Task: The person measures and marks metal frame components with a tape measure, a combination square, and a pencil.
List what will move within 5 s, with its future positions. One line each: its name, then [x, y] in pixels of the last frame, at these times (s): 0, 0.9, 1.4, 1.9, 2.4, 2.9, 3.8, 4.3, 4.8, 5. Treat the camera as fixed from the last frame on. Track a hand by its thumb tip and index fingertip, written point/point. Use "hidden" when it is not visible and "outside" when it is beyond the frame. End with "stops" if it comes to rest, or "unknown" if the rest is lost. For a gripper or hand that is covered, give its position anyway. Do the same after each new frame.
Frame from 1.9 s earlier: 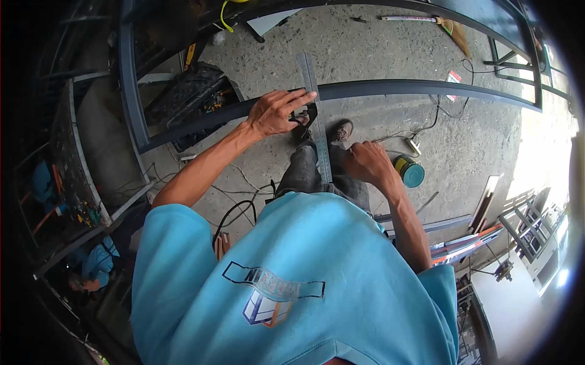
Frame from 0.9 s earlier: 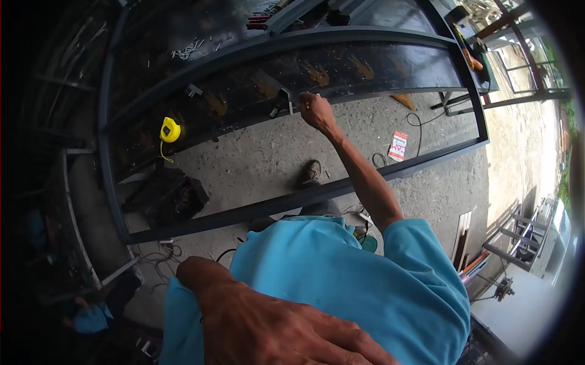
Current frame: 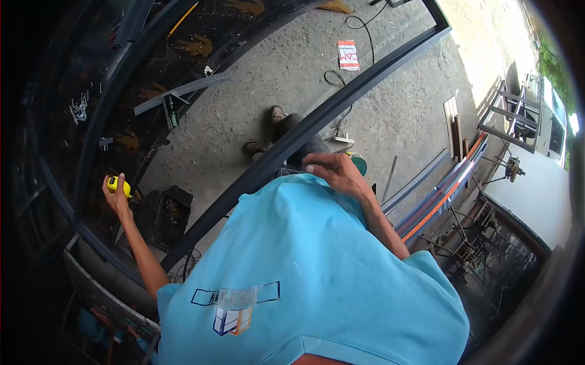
yellow tape measure: [118, 186] [367, 147] [413, 97] [377, 123] [362, 134] [346, 145] [403, 95] stops
left hand: [123, 175]/[110, 175] [326, 181]/[314, 173] [217, 247]/[213, 245] [207, 239]/[205, 238] [205, 240]/[204, 237] [202, 240]/[202, 237] [198, 241]/[197, 238] stops
right hand: [309, 162]/[303, 153] [356, 151]/[333, 137] [395, 78]/[397, 79] [383, 81]/[391, 79] [384, 82]/[390, 78] [378, 84]/[386, 83] stops

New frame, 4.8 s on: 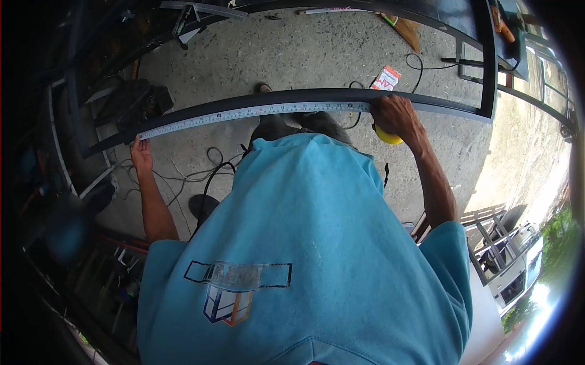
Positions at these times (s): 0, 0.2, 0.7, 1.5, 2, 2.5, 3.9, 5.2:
yellow tape measure: [388, 132] [389, 132] [383, 130] hidden hidden [373, 124] [388, 133] [303, 153]
left hand: [137, 137]/[138, 135] [137, 137]/[138, 135] [139, 138]/[139, 136] [140, 139]/[143, 139] [140, 139]/[143, 138] [138, 140]/[139, 138] [135, 138]/[136, 137] [238, 80]/[233, 70]
right hand: [376, 106]/[379, 111] [376, 107]/[378, 110] [374, 107]/[379, 110] [400, 122]/[404, 122] [374, 109]/[383, 113] [372, 107]/[375, 108] [374, 107]/[377, 111] [290, 118]/[290, 117]

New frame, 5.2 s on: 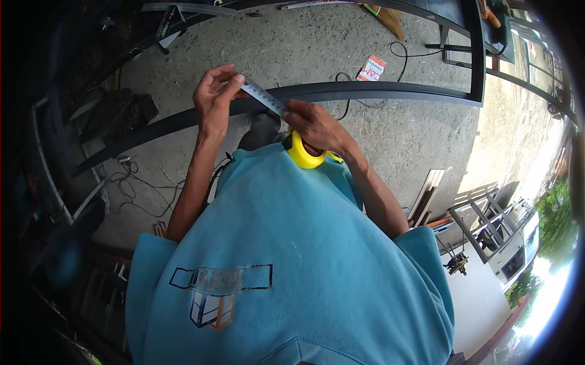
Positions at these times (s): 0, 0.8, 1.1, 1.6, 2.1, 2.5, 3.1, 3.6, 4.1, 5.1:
yellow tape measure: [307, 151] [268, 127] [251, 143] [262, 117] [282, 118] [282, 116] [280, 114] [273, 112] [267, 121] [271, 121]
left hand: [233, 80]/[226, 70] [291, 110]/[292, 104] [253, 123]/[257, 114] [302, 93]/[304, 85] [309, 95]/[315, 82] [309, 94]/[315, 81] [311, 95]/[318, 82] [311, 91]/[311, 82] [293, 97]/[300, 83] [295, 96]/[302, 80]
right hand: [291, 116]/[289, 115] [418, 73]/[418, 63] [474, 96]/[472, 91] [477, 98]/[472, 92] [478, 93]/[475, 94] [480, 93]/[474, 95] [480, 95]/[475, 90] [481, 100]/[477, 93] stops

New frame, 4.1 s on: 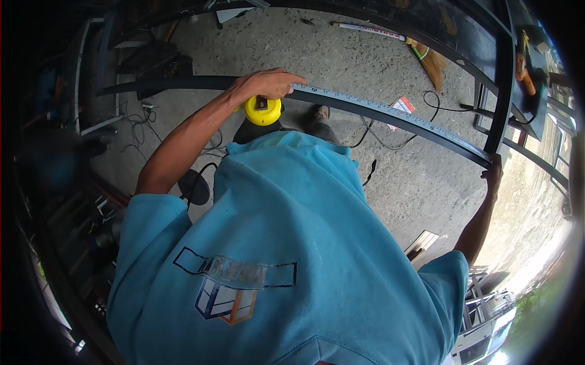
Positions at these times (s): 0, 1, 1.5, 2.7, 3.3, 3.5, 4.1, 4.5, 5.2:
yellow tape measure: [263, 109] [268, 110] [269, 110] [267, 109] [267, 107] [259, 107] [179, 93] [141, 100] [146, 87]
left hand: [289, 91]/[302, 82] [292, 92]/[305, 81] [292, 91]/[305, 82] [292, 91]/[301, 83] [297, 94]/[302, 87] [295, 97]/[300, 89] [180, 58]/[182, 56] [107, 79]/[110, 79] [100, 91]/[97, 92]
right hand: [492, 162]/[491, 155] [489, 165]/[491, 156] [492, 160]/[497, 158] outside unknown

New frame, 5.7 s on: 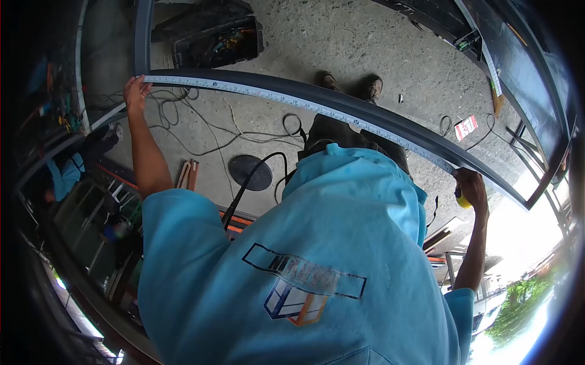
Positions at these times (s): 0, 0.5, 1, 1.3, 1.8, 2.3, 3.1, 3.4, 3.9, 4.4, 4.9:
yellow tape measure: [463, 196] [462, 197] [460, 198] [458, 199] [452, 208] [453, 205] [384, 171] [460, 214] [510, 226] [515, 214] [516, 213]
left hand: [142, 76]/[137, 76] [143, 75]/[140, 76] [143, 74]/[142, 77] [144, 74]/[142, 76] [143, 73]/[142, 75] [143, 73]/[143, 75] [332, 46]/[318, 25] [344, 104]/[332, 90] [352, 128]/[339, 118] [349, 123]/[340, 120] [347, 121]/[341, 118]
right hand: [457, 173]/[459, 182] [455, 170]/[455, 179] [456, 168]/[457, 179] [455, 168]/[455, 176] [450, 178]/[450, 184] [453, 172]/[451, 179] [383, 139]/[380, 128] [453, 187]/[449, 179] [501, 200]/[501, 205] [503, 190]/[504, 197] [503, 190]/[503, 197]

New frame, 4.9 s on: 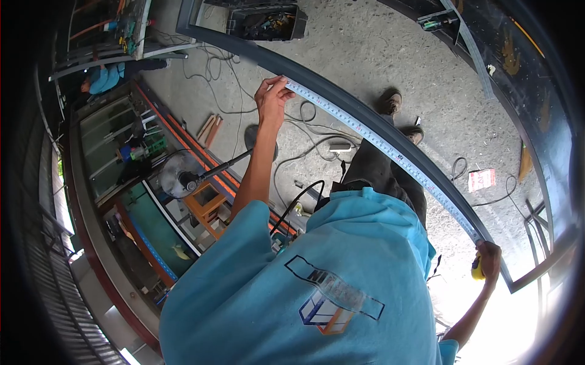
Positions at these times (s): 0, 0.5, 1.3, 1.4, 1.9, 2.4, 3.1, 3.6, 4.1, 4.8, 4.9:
yellow tape measure: [479, 267] [482, 270] [470, 271] [469, 271] [467, 268] [468, 277] [469, 274] [469, 269] [469, 264] [419, 244] [433, 237]
left hand: [283, 80]/[281, 78] [274, 74]/[275, 72] [275, 69]/[276, 68] [275, 69]/[276, 68] [274, 68]/[275, 66] [279, 77]/[280, 75] [277, 75]/[279, 75] [272, 69]/[273, 67] [272, 68]/[274, 66] [467, 186]/[473, 169] [474, 225]/[486, 202]
right hand: [481, 242]/[479, 252] [479, 241]/[478, 248] [476, 246]/[476, 246] [475, 246]/[475, 246] [476, 245]/[475, 246] [476, 246]/[479, 246] [474, 244]/[477, 247] [475, 243]/[475, 245] [476, 241]/[475, 243] [449, 226]/[456, 210] [467, 226]/[466, 215]

